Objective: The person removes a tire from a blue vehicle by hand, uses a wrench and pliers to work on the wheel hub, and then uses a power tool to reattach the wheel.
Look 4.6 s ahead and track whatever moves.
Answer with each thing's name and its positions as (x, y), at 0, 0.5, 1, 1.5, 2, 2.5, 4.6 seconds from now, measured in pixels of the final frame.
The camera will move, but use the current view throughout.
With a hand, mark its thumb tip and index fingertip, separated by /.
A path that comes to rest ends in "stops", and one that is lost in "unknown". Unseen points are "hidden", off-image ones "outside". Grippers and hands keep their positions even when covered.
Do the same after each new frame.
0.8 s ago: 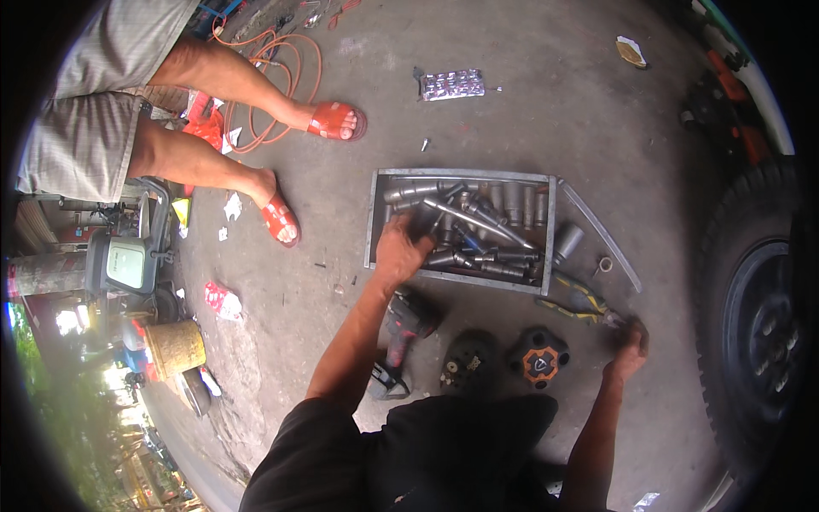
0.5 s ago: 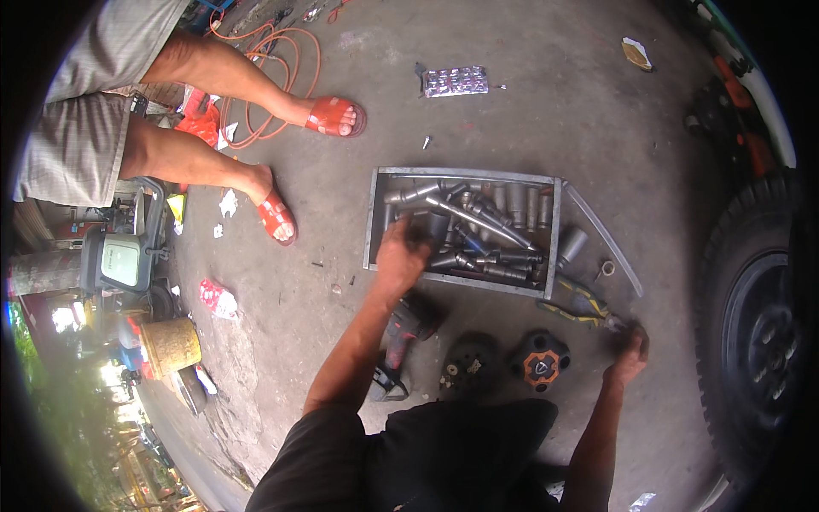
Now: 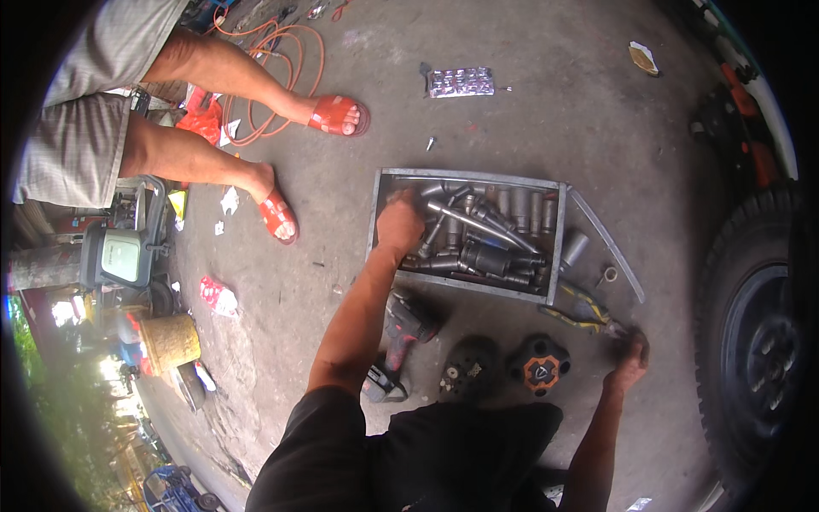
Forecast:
cordless impact wrench: (406, 326) (406, 326) (406, 326) (406, 326) (394, 310) (517, 317) (705, 323)
silver deep socket: hidden hidden hidden (512, 332) (595, 331) (628, 322) (764, 308)
left hand: (414, 208)/(409, 190) (381, 227)/(386, 207) (386, 237)/(384, 216) (456, 310)/(454, 287) (395, 322)/(369, 308) (501, 353)/(503, 329) (694, 344)/(701, 334)
right hand: (639, 338)/(635, 328) (637, 337)/(634, 328) (636, 335)/(632, 326) (493, 337)/(502, 313) (628, 313)/(608, 315) (660, 310)/(647, 307) (769, 321)/(772, 296)

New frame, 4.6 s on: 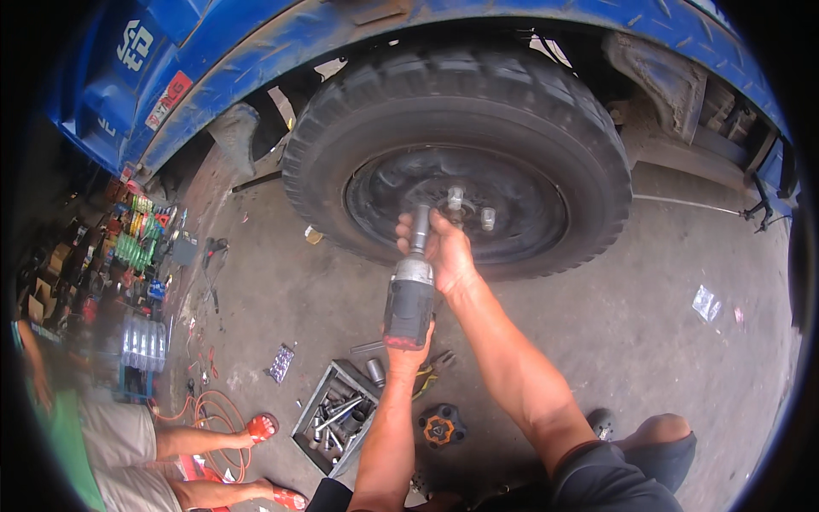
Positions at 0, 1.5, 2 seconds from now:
cordless impact wrench: (409, 305) (447, 358) (472, 313)
silver deep socket: (421, 224) (467, 274) (483, 221)
left hand: (429, 314)/(423, 306) (480, 362)/(479, 352) (481, 321)/(476, 306)
right hand: (437, 211)/(415, 211) (476, 261)/(458, 263) (498, 220)/(471, 221)

